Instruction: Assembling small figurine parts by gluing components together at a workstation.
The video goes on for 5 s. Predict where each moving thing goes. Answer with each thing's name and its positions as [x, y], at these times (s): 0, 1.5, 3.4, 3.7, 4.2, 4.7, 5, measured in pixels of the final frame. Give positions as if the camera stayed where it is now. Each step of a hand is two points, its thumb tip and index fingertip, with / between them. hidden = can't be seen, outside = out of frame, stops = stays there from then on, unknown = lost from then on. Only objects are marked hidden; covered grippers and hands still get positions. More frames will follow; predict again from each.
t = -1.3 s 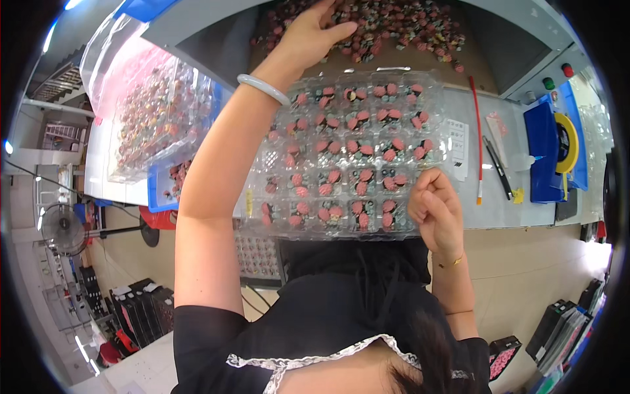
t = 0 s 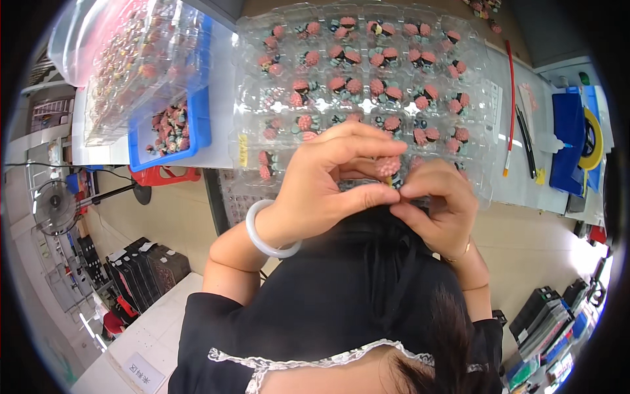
small pink-haired figurine: [390, 171] [404, 177] [407, 196] [410, 192] [410, 184] [407, 193] [407, 193]
small yellow strip: hidden [424, 209] [438, 191] stops
left hand: [388, 192]/[403, 154] [395, 195]/[417, 146] [406, 224]/[414, 173] [408, 221]/[422, 166] [408, 204]/[423, 156] [408, 212]/[415, 168] [411, 219]/[413, 166]
right hand: [395, 203]/[408, 190] [415, 214]/[431, 206] [432, 197]/[442, 187] stops

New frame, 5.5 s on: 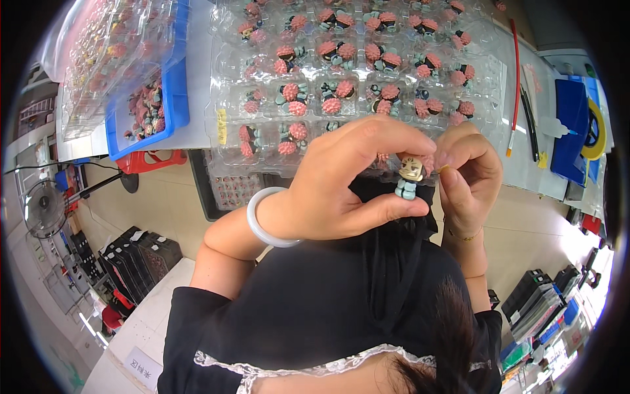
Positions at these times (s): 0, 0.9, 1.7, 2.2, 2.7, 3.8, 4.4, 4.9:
small pink-haired figurine: [411, 173] [421, 167] [424, 167] [425, 163] [405, 160] [421, 159] [426, 168] [438, 185]
left hand: [412, 210]/[420, 147] [409, 182]/[429, 152] [413, 191]/[417, 159] [409, 189]/[415, 166] [411, 188]/[422, 136] [415, 192]/[407, 171] [415, 194]/[413, 181] [425, 231]/[434, 206]
right hand: [435, 175]/[448, 163] [443, 177]/[452, 164] [441, 172]/[452, 158] [452, 173]/[456, 159] [457, 171]/[455, 163] [556, 159]/[559, 156] [435, 200]/[439, 195] [433, 215]/[444, 199]

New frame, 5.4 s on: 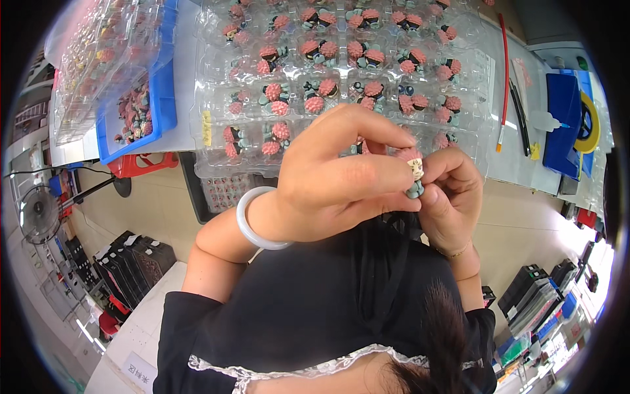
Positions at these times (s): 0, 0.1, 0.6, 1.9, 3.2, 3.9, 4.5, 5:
small pink-haired figurine: [413, 170] [412, 173] [414, 178] [421, 173] [434, 201] [411, 163] [431, 173] [419, 173]
white glue bottle with blue nozzle: [545, 122] [545, 122] [545, 122] [545, 122] [545, 122] [545, 122] [557, 126] [499, 156]
left hand: [403, 208]/[411, 177] [404, 211]/[409, 175] [405, 208]/[412, 166] [406, 221]/[414, 154] [406, 217]/[416, 182] [383, 182]/[397, 154] [406, 188]/[418, 161] [396, 188]/[404, 155]
right hand: [422, 196]/[422, 173] [416, 193]/[415, 173] [419, 184]/[414, 166] [408, 205]/[442, 227] [429, 211]/[457, 212] [553, 158]/[567, 159] [560, 126]/[558, 115] [474, 166]/[496, 129]

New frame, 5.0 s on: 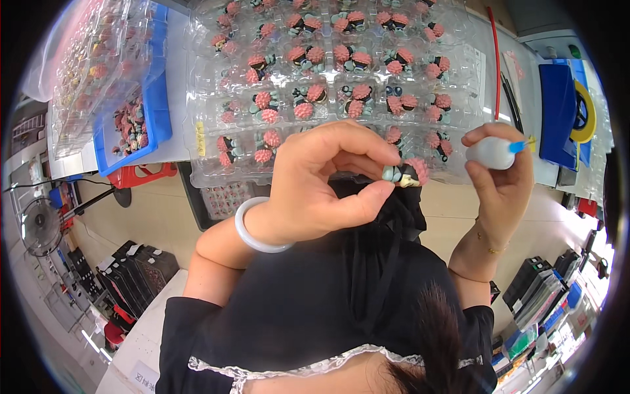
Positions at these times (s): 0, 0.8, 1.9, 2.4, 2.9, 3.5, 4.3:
white glue bottle with blue nozzle: [492, 153] [483, 175] [487, 178] [484, 178] [484, 176] [486, 176] [495, 148]
left hand: [385, 190]/[392, 156] [371, 190]/[389, 177] [372, 188]/[390, 176] [371, 189]/[389, 177] [375, 189]/[390, 177] [377, 189]/[392, 176] [379, 183]/[389, 164]
right hand: [466, 164]/[487, 125] [480, 173]/[487, 149] [492, 176]/[494, 161] [490, 178]/[491, 162] [489, 176]/[489, 161] [497, 180]/[491, 160] [482, 143]/[497, 126]

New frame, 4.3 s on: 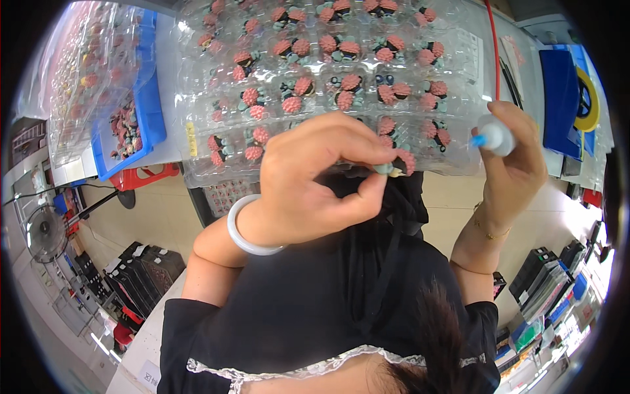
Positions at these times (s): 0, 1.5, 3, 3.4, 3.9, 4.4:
small pink-haired figurine: [398, 164] [421, 179] [424, 178] [418, 190] [406, 188] [401, 167]
white glue bottle with blue nozzle: [495, 137] [522, 116] stops
left hand: [369, 178]/[378, 158] [385, 190]/[398, 172] [396, 205]/[403, 171] [396, 220]/[394, 190] [396, 221]/[392, 196] [389, 205]/[383, 183]
right hand: [482, 132]/[496, 113] [405, 193]/[439, 165] [417, 192]/[427, 151] [409, 208]/[419, 169] [389, 195]/[414, 179] [419, 177]/[394, 157]

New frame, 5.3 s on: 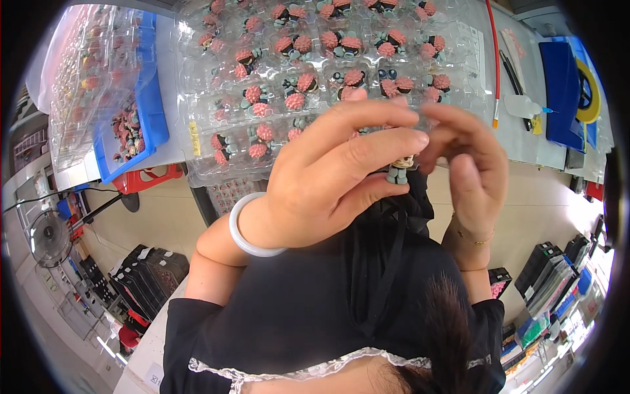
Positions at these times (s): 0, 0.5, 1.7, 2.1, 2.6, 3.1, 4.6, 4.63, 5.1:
small pink-haired figurine: [402, 164] [395, 141] [383, 130] [374, 124] [369, 121] [364, 122] [341, 136] stops
white glue bottle with blue nozzle: [522, 106] [522, 106] [531, 117] [546, 162] [553, 173] [553, 172] [484, 166] [484, 170] [505, 188]
left hand: [401, 188]/[416, 139] [396, 183]/[381, 161] [375, 162]/[355, 140] [370, 156]/[344, 132] [367, 148]/[343, 128] [365, 146]/[340, 127] [470, 204]/[473, 164] [471, 209]/[474, 168] [493, 214]/[481, 195]
right hand: [461, 158]/[433, 110] [533, 158]/[525, 133] [519, 114]/[530, 106] [536, 161]/[548, 155] [548, 176]/[556, 169] [548, 175]/[555, 166] [550, 159]/[512, 108] [568, 155]/[515, 100] [558, 142]/[524, 133]

